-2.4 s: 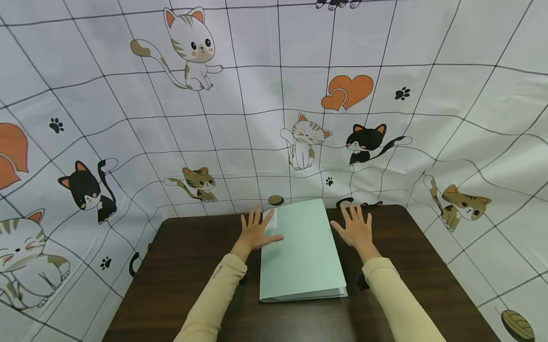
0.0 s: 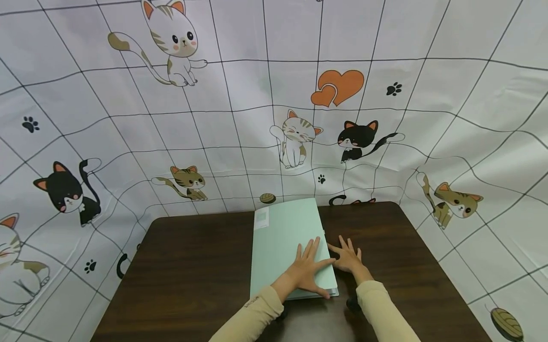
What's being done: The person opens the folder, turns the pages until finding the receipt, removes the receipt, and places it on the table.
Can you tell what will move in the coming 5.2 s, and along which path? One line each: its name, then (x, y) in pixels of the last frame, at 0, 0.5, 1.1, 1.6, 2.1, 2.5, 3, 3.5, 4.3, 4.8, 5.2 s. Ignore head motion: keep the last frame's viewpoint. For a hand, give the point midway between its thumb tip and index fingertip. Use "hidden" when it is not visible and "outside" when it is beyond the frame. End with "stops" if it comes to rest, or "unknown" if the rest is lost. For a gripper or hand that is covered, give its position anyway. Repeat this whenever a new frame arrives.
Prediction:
mint green folder: (291, 250) (290, 249) (286, 247) (283, 245) (273, 246) (265, 246) (260, 246) (254, 248) (251, 250) stops
left hand: (328, 275) (326, 272) (322, 267) (315, 259) (296, 249) (283, 245) (271, 243) (260, 242) (223, 239) (198, 241) (185, 245)

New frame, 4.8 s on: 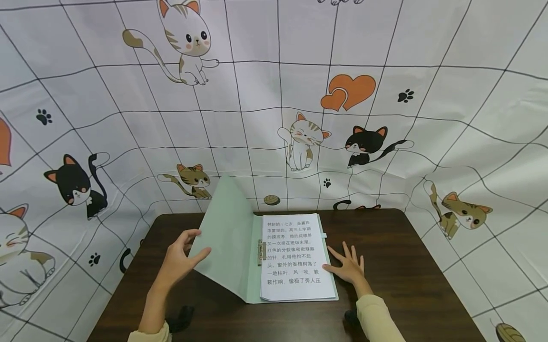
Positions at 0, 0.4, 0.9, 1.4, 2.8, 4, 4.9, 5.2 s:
left hand: (203, 240) (189, 243) (186, 249) (186, 255) (238, 258) (249, 265) (248, 266) unknown

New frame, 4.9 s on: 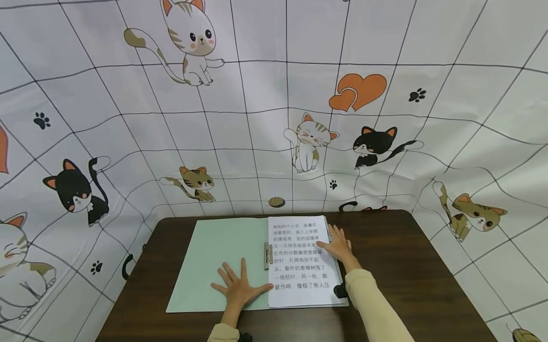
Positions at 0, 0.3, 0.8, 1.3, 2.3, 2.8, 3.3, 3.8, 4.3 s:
right hand: (320, 232) (317, 233) (313, 231) (311, 228) (314, 230) (313, 233) (311, 240) (309, 242) (307, 246)

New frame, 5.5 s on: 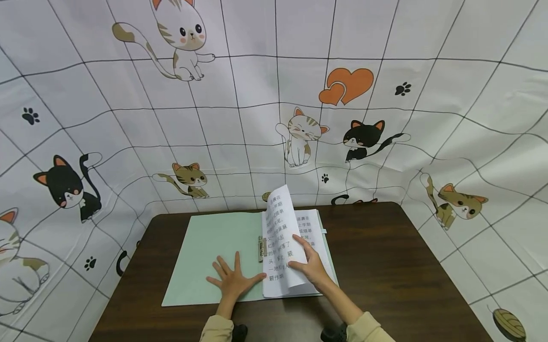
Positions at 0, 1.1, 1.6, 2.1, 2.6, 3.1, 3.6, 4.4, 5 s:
white sheet with Chinese text: (283, 242) (270, 245) (263, 246) (258, 244) (252, 245) (249, 245) (245, 256) stops
left hand: (248, 262) (242, 237) (258, 229) (255, 236) (242, 247) (235, 250) (228, 255) (220, 257) (225, 260)
right hand: (288, 248) (269, 260) (262, 264) (257, 269) (255, 270) (252, 275) (256, 272) (283, 252) (304, 239)

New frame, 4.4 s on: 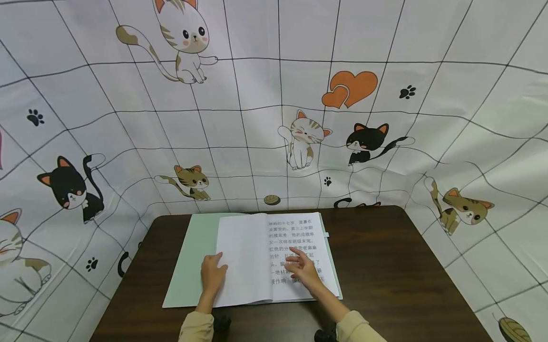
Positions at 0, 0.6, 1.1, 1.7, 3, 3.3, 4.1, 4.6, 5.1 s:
right hand: (284, 255) (306, 242) (318, 234) (318, 226) (317, 224) (316, 223) (317, 225) (311, 221) (311, 225)

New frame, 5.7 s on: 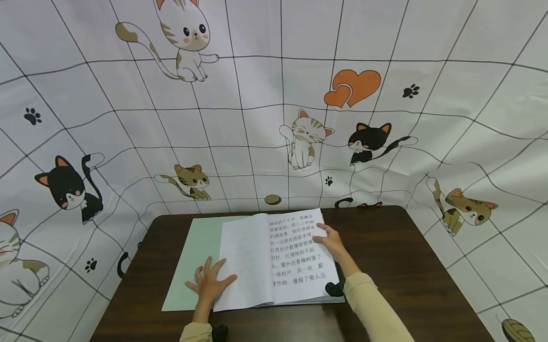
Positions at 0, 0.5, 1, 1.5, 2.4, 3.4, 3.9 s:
white sheet with Chinese text: (301, 256) (300, 256) (299, 255) (298, 254) (295, 250) (288, 244) (278, 242)
left hand: (228, 267) (228, 267) (228, 267) (228, 267) (228, 265) (249, 243) (266, 220)
right hand: (312, 230) (311, 235) (312, 240) (311, 244) (302, 244) (287, 246) (277, 250)

